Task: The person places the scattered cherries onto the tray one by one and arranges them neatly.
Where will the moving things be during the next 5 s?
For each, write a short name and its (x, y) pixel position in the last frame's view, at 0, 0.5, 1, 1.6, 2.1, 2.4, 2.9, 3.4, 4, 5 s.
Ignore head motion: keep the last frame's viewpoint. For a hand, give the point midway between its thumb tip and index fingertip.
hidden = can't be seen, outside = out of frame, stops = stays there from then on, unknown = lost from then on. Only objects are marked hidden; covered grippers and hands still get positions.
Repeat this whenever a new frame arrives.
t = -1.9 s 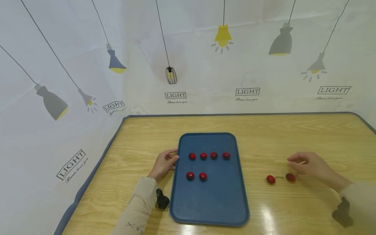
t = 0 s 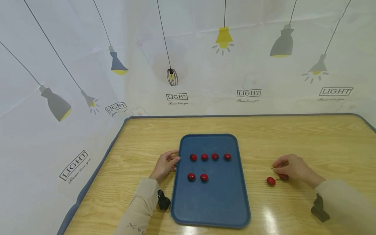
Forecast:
red cherry with stem: (284, 176) (283, 177) (282, 176) (276, 174) (262, 167) (246, 169) (226, 175) (218, 178) stops
right hand: (269, 167) (268, 168) (265, 164) (264, 159) (254, 153) (239, 155) (220, 161) (214, 163) stops

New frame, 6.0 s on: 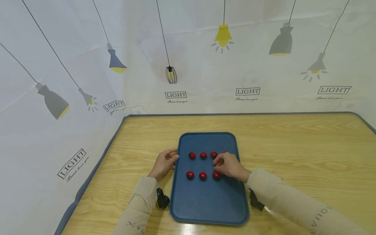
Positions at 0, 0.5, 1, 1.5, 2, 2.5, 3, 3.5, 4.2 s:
right hand: (214, 164) (217, 162) (246, 157) (267, 170) (266, 171) (260, 167) (256, 171) (253, 172) (252, 172)

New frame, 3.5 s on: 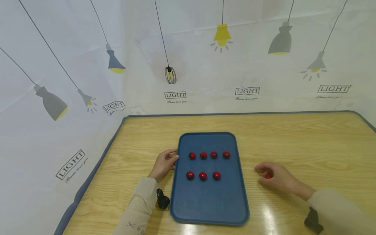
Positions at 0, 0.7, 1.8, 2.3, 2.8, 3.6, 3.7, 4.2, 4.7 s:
red cherry with stem: (269, 175) (267, 174) (269, 175) (270, 176) (270, 176) (271, 176) (271, 176) (276, 178) (276, 178)
right hand: (254, 172) (252, 172) (255, 177) (256, 176) (256, 176) (260, 177) stops

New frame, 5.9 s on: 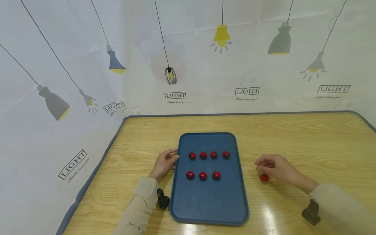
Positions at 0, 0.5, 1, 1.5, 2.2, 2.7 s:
red cherry with stem: (264, 178) (248, 174) (235, 173) (231, 175) stops
right hand: (253, 164) (242, 160) (231, 159) (226, 161) stops

